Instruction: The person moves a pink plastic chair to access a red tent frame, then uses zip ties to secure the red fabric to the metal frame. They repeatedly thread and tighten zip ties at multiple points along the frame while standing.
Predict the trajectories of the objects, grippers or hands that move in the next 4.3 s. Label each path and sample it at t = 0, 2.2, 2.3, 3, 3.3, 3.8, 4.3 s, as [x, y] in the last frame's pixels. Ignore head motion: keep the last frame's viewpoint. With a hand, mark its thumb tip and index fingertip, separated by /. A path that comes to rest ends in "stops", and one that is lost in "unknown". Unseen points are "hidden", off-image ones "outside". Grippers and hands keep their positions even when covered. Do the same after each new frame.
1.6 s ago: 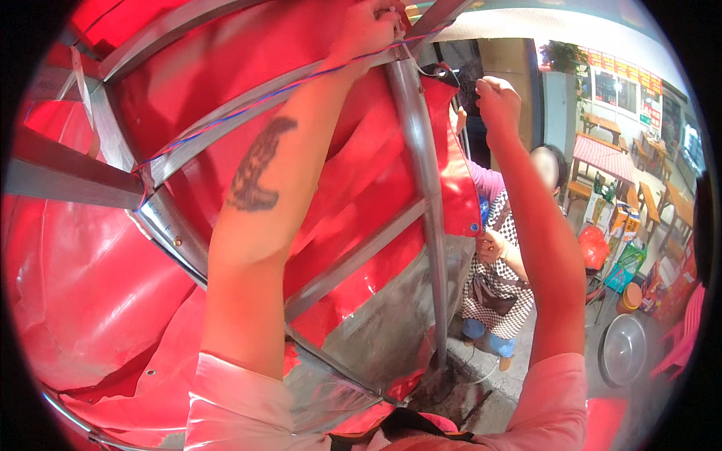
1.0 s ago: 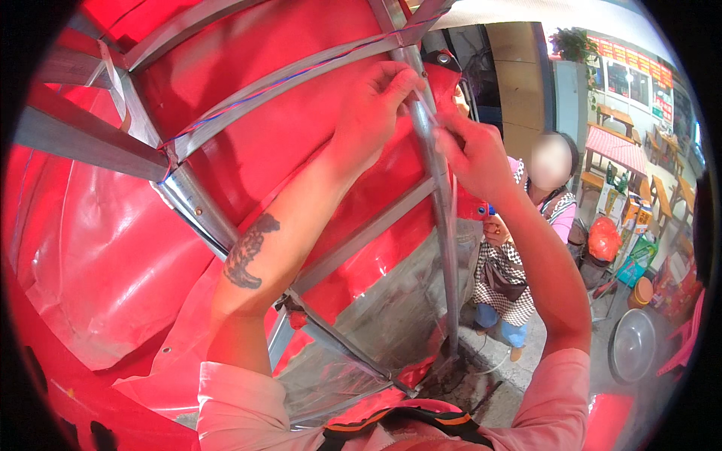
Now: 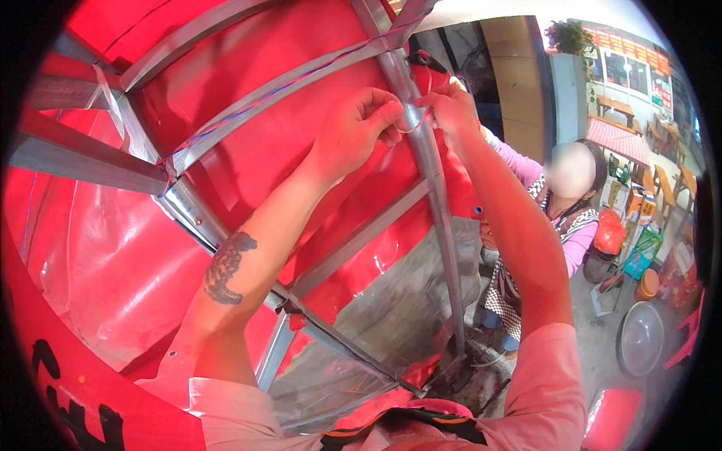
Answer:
white zip tie: [419, 123] [395, 45] stops
left hand: [395, 106]/[399, 111] [384, 15]/[390, 14] [383, 15]/[390, 13] [388, 16]/[394, 11] [389, 17]/[395, 13] [390, 17]/[396, 11] [395, 16]/[403, 18]
right hand: [422, 99]/[423, 100] [424, 25]/[424, 26] [423, 27]/[422, 27] [422, 25]/[422, 25] [423, 26]/[422, 26] [423, 26]/[424, 26] [422, 26]/[417, 23]

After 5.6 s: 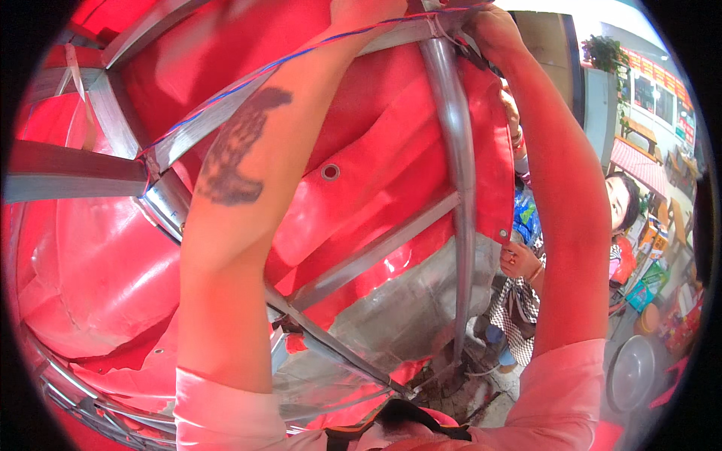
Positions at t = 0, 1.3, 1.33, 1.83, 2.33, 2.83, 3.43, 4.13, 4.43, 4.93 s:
red tarp with grommets and clear window: [372, 180] [368, 200] [368, 201] [373, 207] [371, 182] [390, 182] stops
left hand: outside [427, 33]/[417, 24] [426, 34]/[416, 25] [415, 85]/[406, 67] [354, 75]/[351, 64] [429, 75]/[420, 64] [424, 89]/[415, 81] [418, 72]/[409, 62] stops
right hand: [459, 4]/[452, 6] [439, 21]/[444, 20] [439, 22]/[444, 20] [443, 34]/[449, 29] [467, 62]/[482, 65] [455, 50]/[460, 58] [461, 50]/[450, 66] [462, 53]/[445, 66] [463, 49]/[441, 56] [465, 59]/[476, 62]

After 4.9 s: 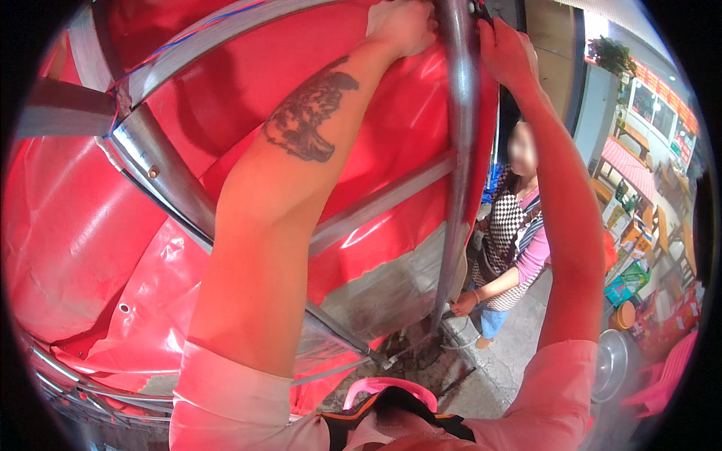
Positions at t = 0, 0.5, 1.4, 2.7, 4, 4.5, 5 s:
red tarp with grommets and clear window: [389, 135] [389, 147] [391, 148] [315, 162] [304, 169] [285, 272] [276, 354]
left hand: [429, 26]/[422, 21] [422, 48]/[421, 37] outside [207, 161]/[223, 126] [99, 185]/[101, 171] unknown
right hand: [481, 23]/[490, 29] [482, 27]/[490, 41] [473, 14]/[484, 18] [308, 39]/[309, 31] [302, 27]/[298, 30] unknown

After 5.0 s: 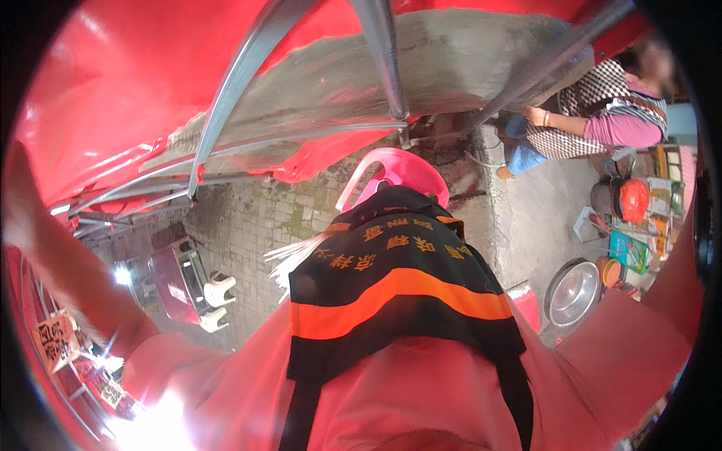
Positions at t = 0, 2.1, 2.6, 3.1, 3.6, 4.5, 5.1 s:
left hand: [139, 133]/[131, 96] [137, 140]/[154, 136] unknown

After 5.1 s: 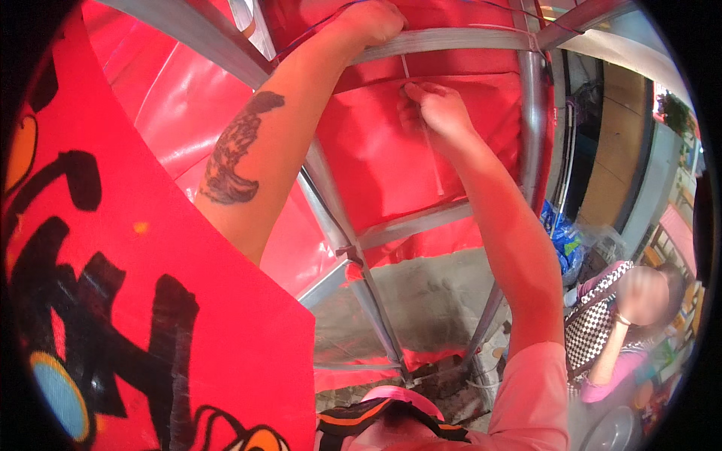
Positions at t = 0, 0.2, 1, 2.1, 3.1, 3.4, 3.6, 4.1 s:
white zip tie: [426, 133] [417, 92] [415, 62] [415, 61] [422, 60] [419, 54] [419, 52] [415, 60]
left hand: [387, 27]/[388, 34] [393, 8]/[400, 6] [419, 34]/[427, 34] [421, 31]/[429, 30] [423, 33]/[434, 25] [417, 34]/[421, 26] [418, 33]/[422, 25] [414, 39]/[418, 34]
right hand: [409, 86]/[401, 91] [429, 103]/[420, 98] [436, 45]/[426, 41] [435, 43]/[426, 43] [434, 30]/[442, 43] [449, 34]/[455, 46] [444, 44]/[450, 58] [435, 38]/[441, 52]

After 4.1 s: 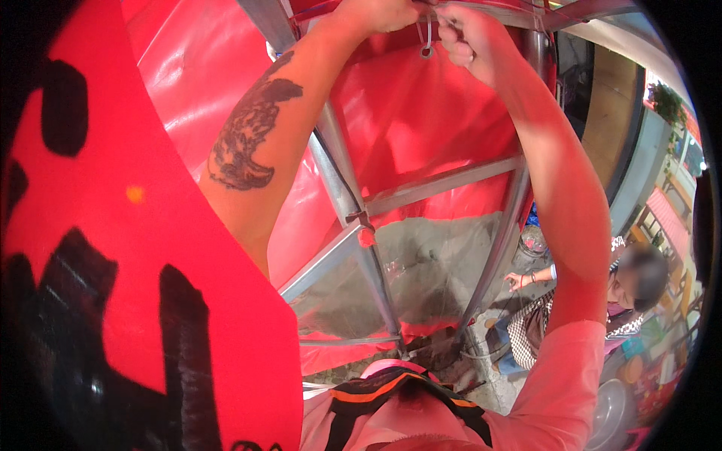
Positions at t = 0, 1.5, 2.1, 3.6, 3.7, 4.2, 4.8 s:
white zip tie: [426, 28] [442, 55] hidden hidden hidden hidden [404, 8]
white zip tie: hidden hidden hidden [300, 413] [297, 411] [283, 364] [402, 298]
left hand: [426, 8]/[429, 3] [399, 361]/[423, 352] [346, 398]/[361, 393] [298, 410]/[300, 406] [295, 408]/[299, 405] [251, 372]/[257, 369] [250, 172]/[243, 157]
right hand: [447, 8]/[453, 22] [422, 3]/[430, 15] [368, 319]/[367, 315] [320, 410]/[309, 409] [319, 411]/[309, 410] [317, 371]/[315, 374] [481, 266]/[472, 257]

